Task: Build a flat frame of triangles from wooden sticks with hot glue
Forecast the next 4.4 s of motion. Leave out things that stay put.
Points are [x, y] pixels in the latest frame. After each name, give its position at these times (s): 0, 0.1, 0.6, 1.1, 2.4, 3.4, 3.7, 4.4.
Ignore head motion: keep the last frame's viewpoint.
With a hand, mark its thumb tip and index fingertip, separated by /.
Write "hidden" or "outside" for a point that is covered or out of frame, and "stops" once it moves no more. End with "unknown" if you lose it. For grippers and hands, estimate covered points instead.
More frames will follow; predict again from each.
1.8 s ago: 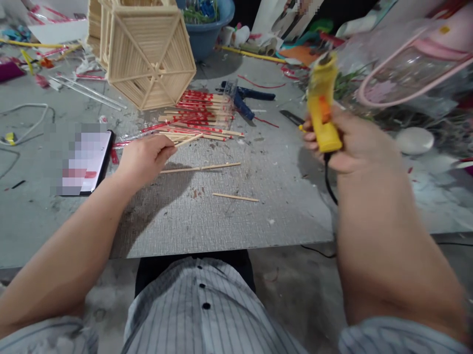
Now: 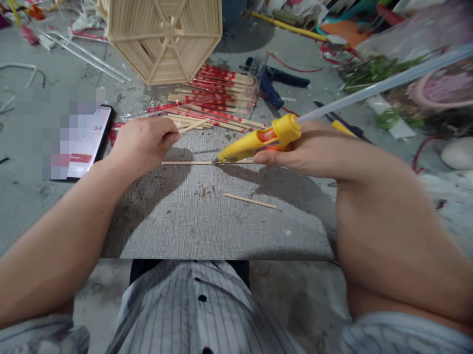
yellow hot glue gun: [268, 140] [274, 134] [320, 109] [319, 111] [319, 111] [317, 112] stops
short wooden stick: [189, 128] [189, 127] [198, 135] [198, 137] stops
left hand: [173, 135]/[173, 141] [174, 135]/[174, 141] [185, 140]/[186, 147] [185, 142]/[186, 146] stops
right hand: [245, 161]/[251, 158] [254, 156]/[262, 158] [303, 122]/[290, 139] [293, 124]/[289, 140] [306, 129]/[294, 135] [302, 131]/[291, 137] [306, 129]/[290, 135] [302, 133]/[286, 141]

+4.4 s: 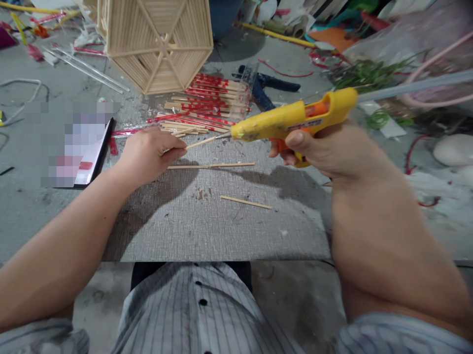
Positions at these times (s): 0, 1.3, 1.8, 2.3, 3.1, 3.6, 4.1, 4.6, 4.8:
yellow hot glue gun: [299, 120] [336, 95] [307, 130] [303, 136] [296, 146] [301, 149] stops
short wooden stick: [194, 146] [193, 143] [190, 154] [180, 183] [170, 177] [183, 157] [184, 158] [183, 158] [176, 157]
left hand: [183, 149]/[184, 153] [182, 150]/[182, 156] [191, 163]/[184, 178] [182, 184]/[168, 203] [172, 181]/[162, 195] [184, 163]/[182, 172] [185, 165]/[183, 173] [184, 164]/[184, 174] [177, 164]/[176, 174]
right hand: [286, 138]/[277, 145] [346, 99]/[316, 107] [299, 137]/[301, 136] unknown

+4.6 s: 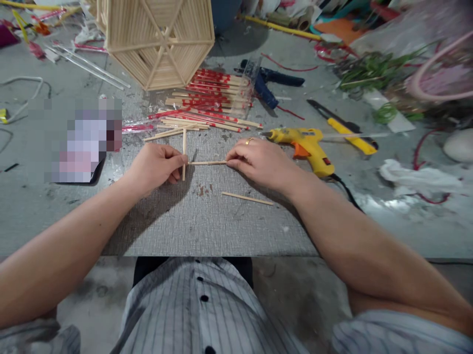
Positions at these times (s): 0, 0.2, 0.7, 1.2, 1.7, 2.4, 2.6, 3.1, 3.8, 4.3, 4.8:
short wooden stick: [184, 154] [177, 153] [167, 192] stops
left hand: [185, 160]/[185, 170] [178, 160]/[177, 170] [169, 191]/[157, 207] [163, 193]/[153, 209] [163, 192]/[154, 207] [163, 191]/[156, 204] [163, 193]/[157, 205] [163, 195]/[155, 207] [165, 195]/[155, 206] [171, 205]/[163, 202] [162, 213]/[171, 201]
right hand: [227, 162]/[226, 166] [229, 162]/[226, 162] [202, 170]/[202, 173] [189, 167]/[189, 166] [185, 168]/[187, 170] [187, 165]/[187, 170] stops

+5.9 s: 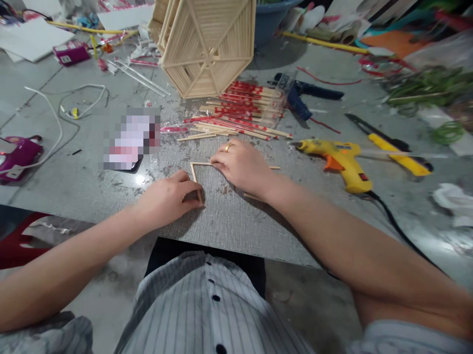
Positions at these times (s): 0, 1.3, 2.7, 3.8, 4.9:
short wooden stick: [258, 199] [254, 197] [223, 185] stops
left hand: [196, 201]/[198, 191] [199, 198]/[199, 186] [206, 191]/[200, 190] stops
right hand: [213, 163]/[212, 169] [257, 191]/[253, 196] [221, 193]/[219, 196] stops

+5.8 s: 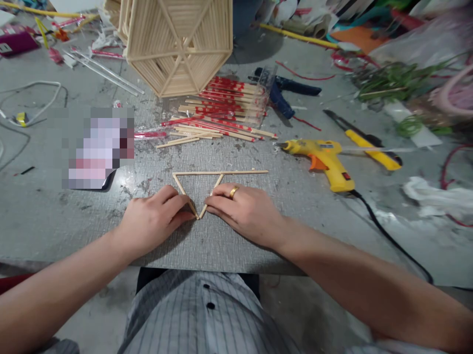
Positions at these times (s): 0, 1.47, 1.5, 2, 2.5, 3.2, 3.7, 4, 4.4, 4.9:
yellow hot glue gun: [324, 154] hidden hidden [353, 143] [395, 114] [310, 191] [272, 235] [266, 237] [261, 231] [258, 231]
short wooden stick: [211, 196] [212, 199] [212, 199] [213, 193] [222, 203] [218, 237] stops
left hand: [192, 210]/[185, 204] [177, 206]/[186, 203] [177, 205]/[186, 201] [211, 204]/[197, 202] [207, 206]/[200, 211] [183, 201]/[188, 200] [171, 202]/[183, 205] [170, 205]/[181, 208] [174, 210]/[186, 212] [175, 211]/[188, 214]

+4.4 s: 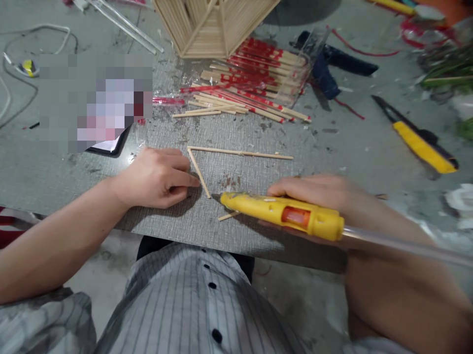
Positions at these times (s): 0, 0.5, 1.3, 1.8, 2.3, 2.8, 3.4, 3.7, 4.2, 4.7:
yellow hot glue gun: [284, 212] [282, 212] [281, 211] [282, 210] [284, 209] [282, 208] [284, 206] [345, 169] [469, 93] [369, 141]
left hand: [183, 184]/[194, 189] [185, 185]/[196, 191] [187, 185]/[199, 190] [186, 183]/[199, 190] [186, 185]/[199, 190] [187, 184]/[198, 191] [186, 185]/[198, 191] [186, 185]/[198, 190] [182, 178]/[196, 183] [181, 173]/[193, 177]
right hand: [272, 215]/[266, 211] [272, 210]/[269, 213] [272, 206]/[268, 212] [271, 203]/[270, 209] [270, 206]/[272, 211] [262, 210]/[272, 212] [264, 207]/[273, 208] unknown

